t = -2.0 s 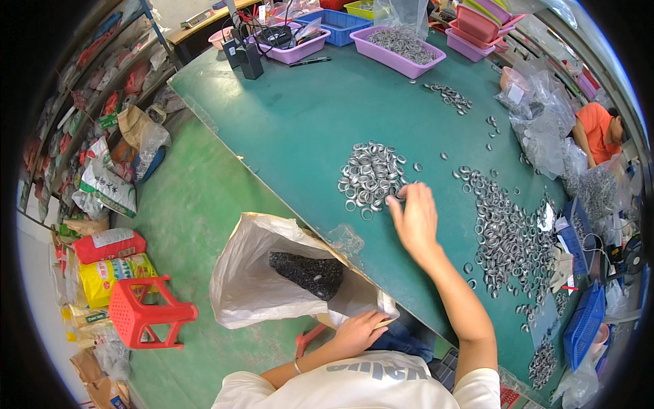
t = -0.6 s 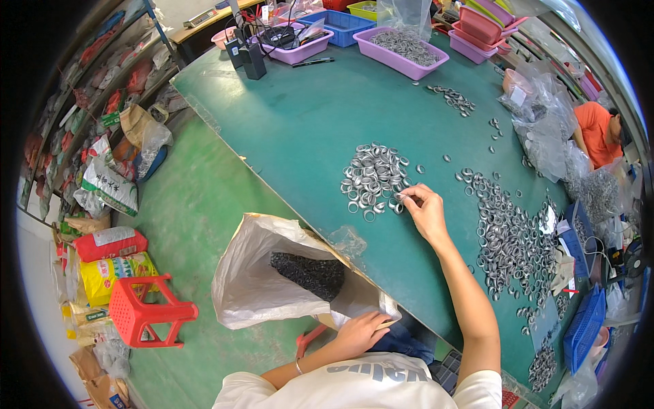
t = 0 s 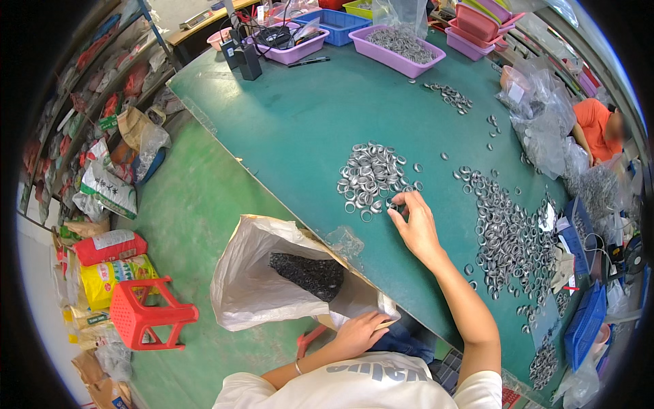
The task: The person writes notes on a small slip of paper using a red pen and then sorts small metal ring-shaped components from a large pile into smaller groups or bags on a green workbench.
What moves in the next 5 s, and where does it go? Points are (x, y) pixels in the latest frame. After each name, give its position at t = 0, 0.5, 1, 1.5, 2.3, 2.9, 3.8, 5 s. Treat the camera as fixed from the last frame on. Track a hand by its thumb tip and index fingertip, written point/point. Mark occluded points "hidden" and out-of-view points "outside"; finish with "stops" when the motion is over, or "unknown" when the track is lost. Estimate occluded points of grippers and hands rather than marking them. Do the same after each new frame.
small metal rings: (390, 204) (396, 204) (340, 249) hidden hidden hidden hidden hidden
small metal rings: hidden hidden (409, 191) (409, 191) (416, 200) (334, 288) hidden hidden
right hand: (393, 213)/(396, 201) (397, 209)/(402, 205) (338, 261)/(344, 255) (407, 210)/(412, 204) (418, 204)/(414, 194) (391, 222)/(393, 207) (419, 194)/(422, 188) (397, 192)/(405, 187)

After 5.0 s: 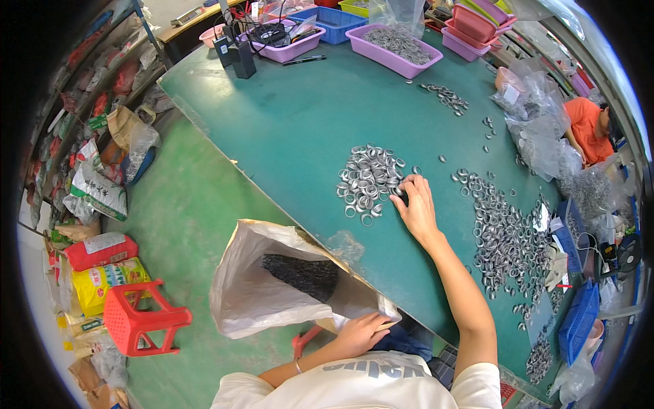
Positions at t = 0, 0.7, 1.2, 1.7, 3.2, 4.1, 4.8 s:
small metal rings: (401, 190) (394, 186) (362, 250) hidden hidden hidden hidden
small metal ring: hidden hidden hidden hidden hidden (412, 227) (362, 279)
right hand: (396, 195)/(404, 190) (392, 191)/(396, 181) (364, 254)/(368, 251) (399, 195)/(401, 190) (395, 227)/(392, 211) (416, 232)/(415, 224) (409, 236)/(412, 225)

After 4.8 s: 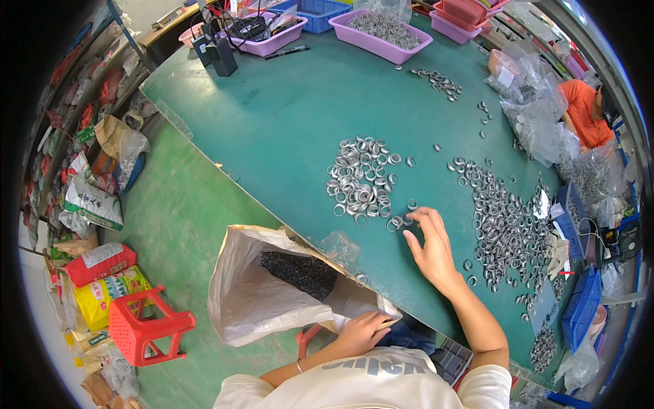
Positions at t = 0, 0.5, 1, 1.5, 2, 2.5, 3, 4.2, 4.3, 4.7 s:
small metal rings: (408, 220) (411, 215) (408, 218) (410, 221) (418, 205) (395, 218) (383, 240) hidden hidden hidden
small metal rings: hidden hidden hidden hidden hidden hidden hidden (352, 274) (328, 297) hidden
left hand: (388, 331)/(391, 318) (386, 334)/(392, 320) (352, 294)/(361, 283) (383, 335)/(383, 322) (373, 339)/(376, 330) (374, 338)/(377, 329) stops
right hand: (408, 232)/(411, 220) (408, 223)/(414, 218) (408, 227)/(412, 219) (406, 232)/(409, 224) (420, 214)/(423, 205) (395, 228)/(397, 214) (386, 242)/(388, 235) (361, 279)/(355, 272) (371, 246)/(368, 235) (395, 197)/(396, 189)

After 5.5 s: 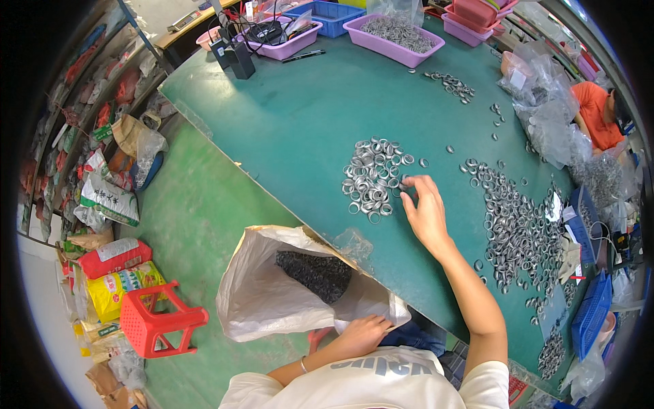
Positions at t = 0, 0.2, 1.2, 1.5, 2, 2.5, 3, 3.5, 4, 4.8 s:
small metal rings: (405, 184) (404, 186) (364, 250) hidden hidden hidden hidden hidden hidden hidden
small metal ring: hidden hidden (408, 180) (413, 179) (399, 190) (333, 287) hidden hidden hidden hidden
small metal ring: hidden hidden hidden hidden (387, 209) (383, 210) (362, 256) hidden hidden hidden
small metal rings: hidden hidden hidden hidden hidden hidden hidden (376, 204) (414, 217) (427, 221)
right hand: (404, 195)/(407, 186) (406, 193)/(410, 186) (368, 257)/(370, 249) (411, 186)/(417, 180) (402, 196)/(403, 190) (382, 223)/(387, 213) (363, 265)/(364, 260) (376, 216)/(373, 202) (414, 215)/(412, 207) (428, 219)/(423, 214)

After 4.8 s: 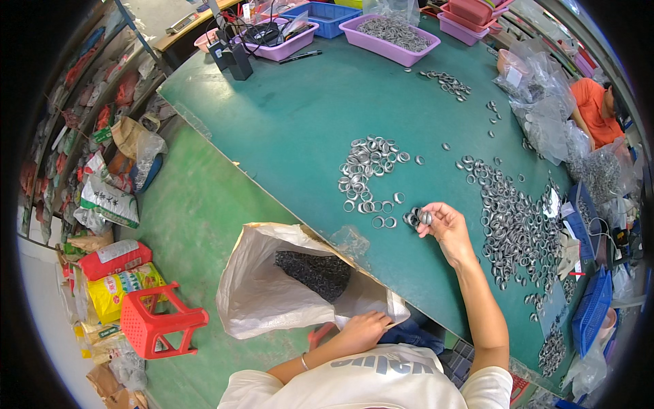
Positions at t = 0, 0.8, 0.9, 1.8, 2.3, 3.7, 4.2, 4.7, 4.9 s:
small metal rings: (424, 218) (330, 281) hidden hidden hidden hidden hidden hidden hidden
small metal rings: hidden hidden hidden (417, 209) (417, 209) (423, 211) (354, 281) hidden hidden
right hand: (425, 216)/(420, 210) (370, 264)/(360, 248) (393, 243)/(395, 226) (417, 228)/(422, 224) (417, 233)/(419, 227) (419, 216)/(422, 207) (367, 271)/(368, 255) (404, 206)/(408, 199) (398, 204)/(402, 196)

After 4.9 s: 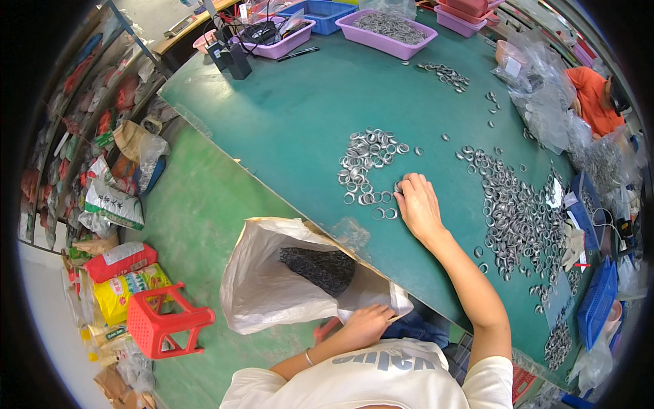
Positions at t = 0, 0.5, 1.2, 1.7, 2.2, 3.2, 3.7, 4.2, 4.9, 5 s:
small metal rings: (399, 188) (344, 280) hidden hidden hidden hidden hidden hidden hidden hidden
small metal rings: hidden hidden hidden hidden hidden (367, 161) (400, 207) (425, 199) (411, 190) (413, 182)
right hand: (398, 196)/(402, 188) (371, 257)/(370, 243) (388, 223)/(385, 217) (374, 227)/(370, 214) (387, 207)/(383, 193) (364, 177)/(363, 159) (403, 209)/(402, 202) (426, 194)/(421, 183) (412, 192)/(411, 186) (416, 190)/(414, 184)

